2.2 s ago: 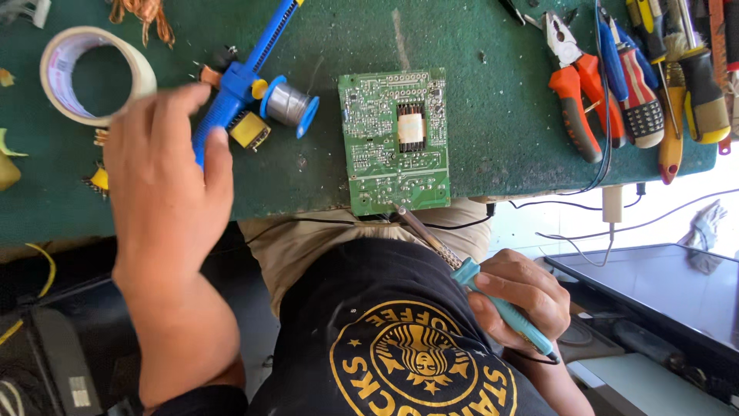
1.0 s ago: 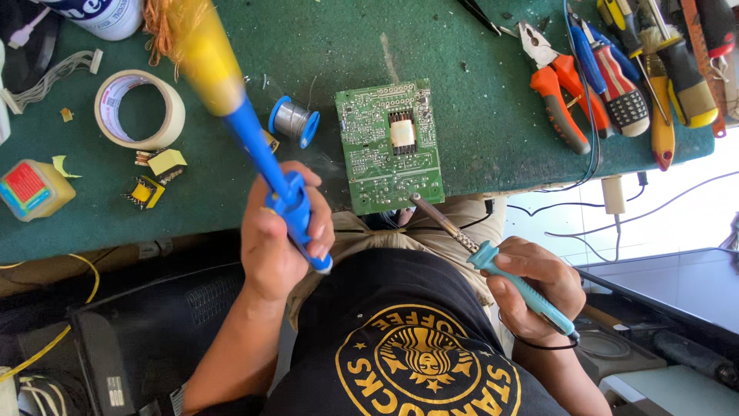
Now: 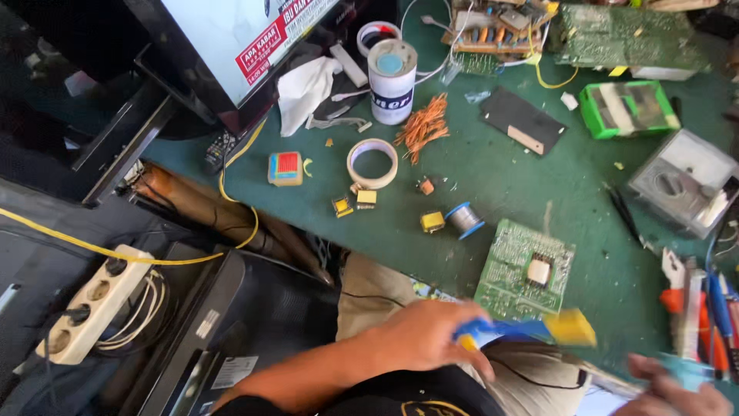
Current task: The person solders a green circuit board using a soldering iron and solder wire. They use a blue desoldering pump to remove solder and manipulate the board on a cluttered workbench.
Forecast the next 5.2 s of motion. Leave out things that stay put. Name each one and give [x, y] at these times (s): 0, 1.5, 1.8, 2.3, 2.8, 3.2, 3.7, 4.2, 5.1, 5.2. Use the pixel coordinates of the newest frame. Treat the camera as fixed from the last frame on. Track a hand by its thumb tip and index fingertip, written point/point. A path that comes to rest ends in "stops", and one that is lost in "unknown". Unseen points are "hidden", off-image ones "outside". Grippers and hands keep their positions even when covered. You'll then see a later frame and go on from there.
blue and yellow desoldering pump: [479, 332] [465, 271] [455, 239] [506, 234] [513, 239] [519, 249] [519, 264] outside [477, 206] [476, 206]
teal-handled soldering iron: [676, 374] [567, 376] [568, 374] [570, 377] [570, 377] [571, 377] outside [574, 401] [575, 368] [575, 367]
left hand: [488, 373]/[484, 325] [477, 295]/[467, 268] [458, 271]/[475, 246] [516, 280]/[521, 229] [540, 282]/[540, 236] [544, 293]/[542, 247] [526, 328]/[531, 279] outside/[562, 413] [475, 230]/[468, 200] [479, 229]/[469, 206]
right hand: [639, 388]/[642, 381] [574, 393]/[580, 387] [576, 394]/[580, 386] [574, 396]/[581, 388] [572, 395]/[579, 388] [574, 396]/[580, 389] outside outside [584, 384]/[592, 381] [585, 384]/[592, 381]

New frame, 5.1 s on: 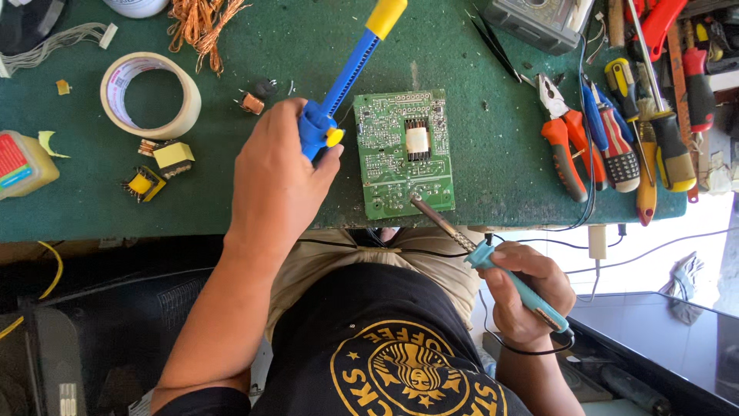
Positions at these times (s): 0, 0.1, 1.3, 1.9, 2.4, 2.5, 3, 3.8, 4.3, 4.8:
blue and yellow desoldering pump: [323, 116] [320, 117] [367, 186] [370, 186] [372, 188] [372, 188] [331, 116] [279, 49] [312, 153] [334, 166]
teal-handled soldering iron: [482, 257] [481, 255] [482, 241] [482, 238] [483, 237] [483, 237] [481, 236] [478, 238] stops
blue spool of solder wire: hidden hidden [362, 232] [363, 234] [363, 236] [364, 236] [342, 171] [326, 77] stops
left hand: [335, 147]/[307, 112] [336, 147]/[310, 121] [384, 208]/[349, 222] [386, 209]/[349, 222] [385, 208]/[350, 222] [386, 207]/[350, 221] [352, 152]/[313, 155] [287, 70]/[314, 34] [350, 214]/[352, 123] [373, 236]/[371, 137]
right hand: [493, 270]/[499, 261] [494, 270]/[499, 262] [494, 255]/[497, 247] [491, 254]/[498, 245] [492, 253]/[499, 245] [492, 253]/[499, 246] [492, 253]/[499, 243] [489, 255]/[494, 245] stops

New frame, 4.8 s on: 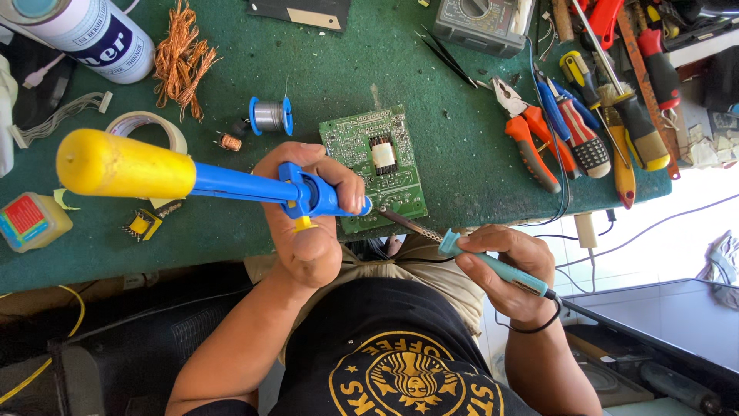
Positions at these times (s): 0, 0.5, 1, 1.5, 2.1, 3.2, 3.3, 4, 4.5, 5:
blue and yellow desoldering pump: [275, 191] [277, 192] [194, 195] [442, 326] [290, 113] [341, 243] [344, 242] [296, 218] [304, 214] [310, 213]
teal-handled soldering iron: [450, 244] [451, 245] [548, 242] [437, 300] [508, 262] [455, 234] [449, 238] [470, 262] [460, 264] [457, 262]
blue spool of solder wire: [270, 116] [270, 116] [270, 116] [270, 116] hidden [372, 281] [374, 280] [337, 231] [339, 217] [342, 217]
left hand: [308, 247]/[315, 161] [315, 240]/[318, 165] [270, 229]/[258, 167] [448, 375]/[449, 276] [276, 149]/[273, 103] [373, 303]/[372, 250] [374, 304]/[373, 251] [345, 245]/[326, 216] [349, 235]/[324, 207] [353, 233]/[327, 208]
right hand: [462, 259]/[467, 249] [463, 259]/[467, 249] [580, 270]/[572, 253] [485, 334]/[467, 304] [529, 278]/[527, 267] [417, 286]/[458, 265] [421, 277]/[455, 267] [476, 283]/[488, 270] [467, 280]/[473, 271] [465, 279]/[471, 267]

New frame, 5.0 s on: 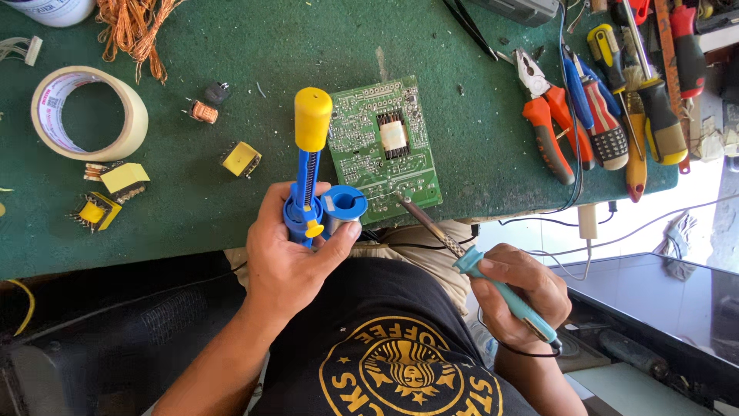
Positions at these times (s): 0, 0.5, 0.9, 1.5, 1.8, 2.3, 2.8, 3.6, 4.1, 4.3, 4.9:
blue and yellow desoldering pump: [304, 202] [300, 203] [299, 205] [249, 128] [254, 60] [191, 129] [258, 157] [327, 178] [319, 224] [288, 142] [462, 329]
teal-handled soldering iron: [470, 261] [473, 255] [473, 255] [472, 256] [472, 257] [472, 255] [474, 255] [475, 255] [574, 266] [567, 246] [498, 303]
blue spool of solder wire: [343, 209] [341, 210] [339, 212] [291, 148] [285, 138] [272, 121] stops
left hand: [354, 226]/[323, 196] [350, 228]/[320, 196] [348, 229]/[319, 198] [306, 163]/[246, 141] [276, 103]/[217, 91] [149, 175]/[274, 116] [301, 246]/[311, 123] [365, 256]/[369, 133] [383, 253]/[372, 171] [374, 246]/[356, 179] [468, 390]/[444, 304]
right hand: [478, 281]/[485, 268] [481, 275]/[488, 261] [480, 276]/[488, 263] [480, 276]/[487, 262] [479, 275]/[486, 265] [479, 274]/[486, 263] [481, 273]/[488, 263] [484, 273]/[491, 264] [585, 299]/[593, 280] [595, 272]/[588, 259] [542, 349]/[529, 315]

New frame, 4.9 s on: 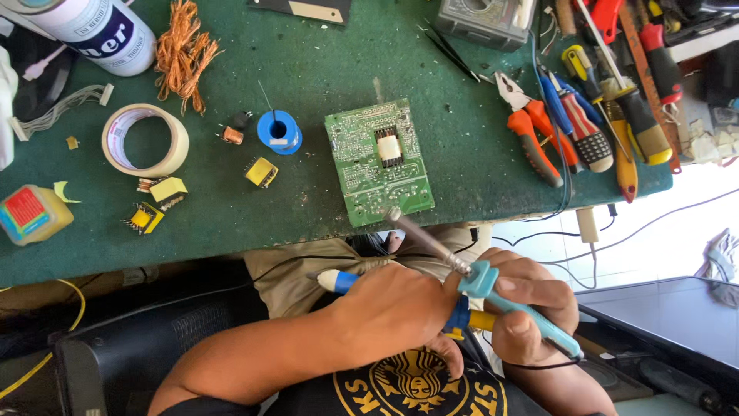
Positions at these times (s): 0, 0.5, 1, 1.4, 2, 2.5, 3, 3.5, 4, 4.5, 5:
blue and yellow desoldering pump: [453, 314] [435, 292] [458, 306] [281, 125] [351, 232] [319, 225] [308, 223] [315, 224] stops
teal-handled soldering iron: [478, 281] [606, 258] [498, 260] [578, 256] [484, 239] [483, 239] [455, 274] stops
blue spool of solder wire: [279, 132] [279, 132] [279, 132] [322, 197] [378, 284] [361, 264] [346, 236] [350, 236] stops
left hand: [465, 378]/[442, 299] [448, 327]/[422, 278] [468, 367]/[447, 285] [312, 163]/[263, 127] [379, 281]/[392, 263] [367, 268]/[366, 239] [360, 247]/[347, 223] stops
right hand: [517, 318]/[508, 291] [651, 305]/[644, 282] [535, 299]/[531, 275] [608, 282]/[603, 267] [458, 302]/[485, 267] [443, 277]/[484, 267] [462, 292]/[470, 282] [457, 290]/[464, 280] [455, 291]/[462, 281] [452, 293]/[459, 282] [457, 291]/[464, 278]

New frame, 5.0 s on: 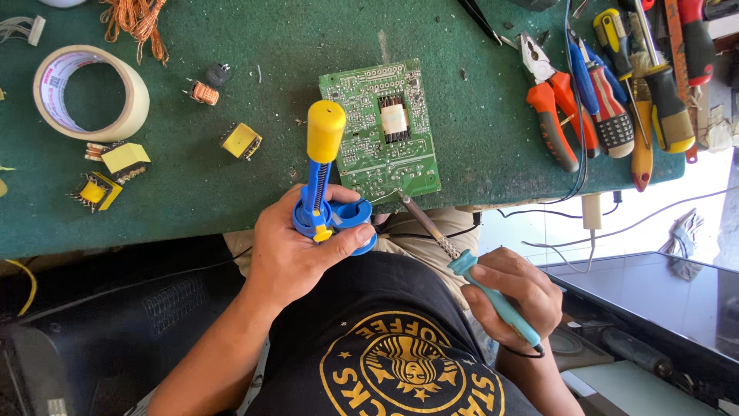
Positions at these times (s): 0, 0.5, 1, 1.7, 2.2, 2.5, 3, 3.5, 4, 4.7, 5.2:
blue and yellow desoldering pump: [314, 206] [324, 206] [269, 87] [192, 149] [335, 219] [326, 206] [327, 206] [329, 237] [424, 300] [416, 290] [460, 310]
teal-handled soldering iron: [464, 263] [466, 264] [470, 260] [469, 252] [468, 251] [470, 253] [471, 251] [555, 263] [585, 264] [591, 231] [514, 273]
blue spool of solder wire: [352, 224] [359, 223] [317, 158] [255, 61] stops
left hand: [368, 233]/[352, 203] [372, 232]/[355, 202] [286, 104]/[252, 75] [239, 235]/[252, 96] [394, 283]/[368, 170] [380, 289]/[364, 153] [383, 289]/[371, 152] [385, 242]/[388, 178] [433, 363]/[419, 262] [439, 332]/[413, 275] [462, 375]/[456, 283]
right hand: [467, 287]/[475, 273] [470, 286]/[479, 271] [481, 278]/[488, 265] [477, 270]/[486, 257] [476, 267]/[482, 255] [483, 265]/[484, 252] [484, 264]/[486, 250] [572, 290]/[572, 274] [636, 326]/[613, 288] [637, 283]/[619, 245] [555, 320]/[551, 273]

